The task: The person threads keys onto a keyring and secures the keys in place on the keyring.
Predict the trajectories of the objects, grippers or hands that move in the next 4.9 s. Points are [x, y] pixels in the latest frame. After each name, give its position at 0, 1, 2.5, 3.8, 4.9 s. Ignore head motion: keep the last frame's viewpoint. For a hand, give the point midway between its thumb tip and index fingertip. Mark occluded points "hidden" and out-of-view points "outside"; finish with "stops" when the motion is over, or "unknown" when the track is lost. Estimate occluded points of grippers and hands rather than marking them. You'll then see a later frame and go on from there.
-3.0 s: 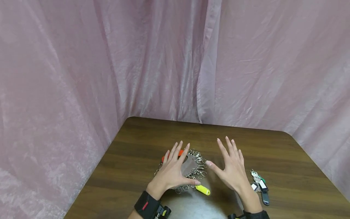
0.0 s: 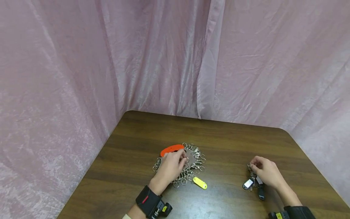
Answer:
key with green tag: [254, 172] [247, 158] [205, 163] [200, 172] [200, 171]
left hand: [185, 158] [189, 162] [186, 162] [192, 166] [193, 164]
right hand: [248, 165] [241, 149] [199, 154] [194, 165] [194, 164]

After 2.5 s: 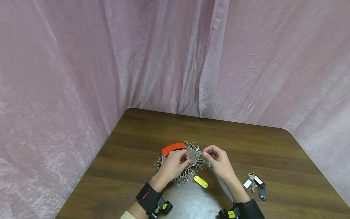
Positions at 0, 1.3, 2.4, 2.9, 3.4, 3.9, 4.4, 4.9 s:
key with green tag: [207, 161] [202, 171] stops
left hand: [188, 160] [194, 164] [195, 162] [196, 164] stops
right hand: [201, 153] [196, 164] stops

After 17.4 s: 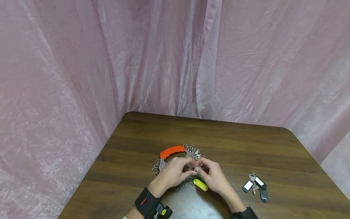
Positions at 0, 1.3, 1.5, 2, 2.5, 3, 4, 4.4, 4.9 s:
left hand: [195, 170] [195, 168] [195, 169] [195, 170] [195, 171] [194, 171] [195, 164] [197, 159] [194, 158]
right hand: [194, 168] [195, 167] [194, 168] [194, 169] [194, 169] [193, 171] [198, 169] [199, 168] [200, 159]

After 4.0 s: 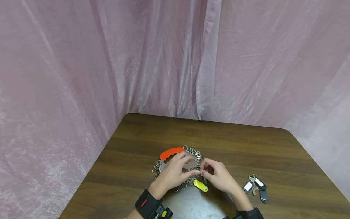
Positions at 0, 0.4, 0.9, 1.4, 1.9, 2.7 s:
right hand: [199, 170] [199, 169] [200, 160] [204, 155] [205, 155] [209, 153]

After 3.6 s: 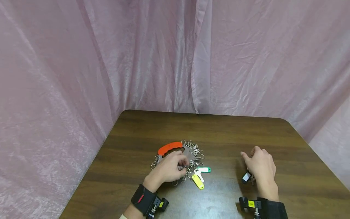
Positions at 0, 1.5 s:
left hand: [185, 169] [182, 179]
right hand: [244, 155] [251, 168]

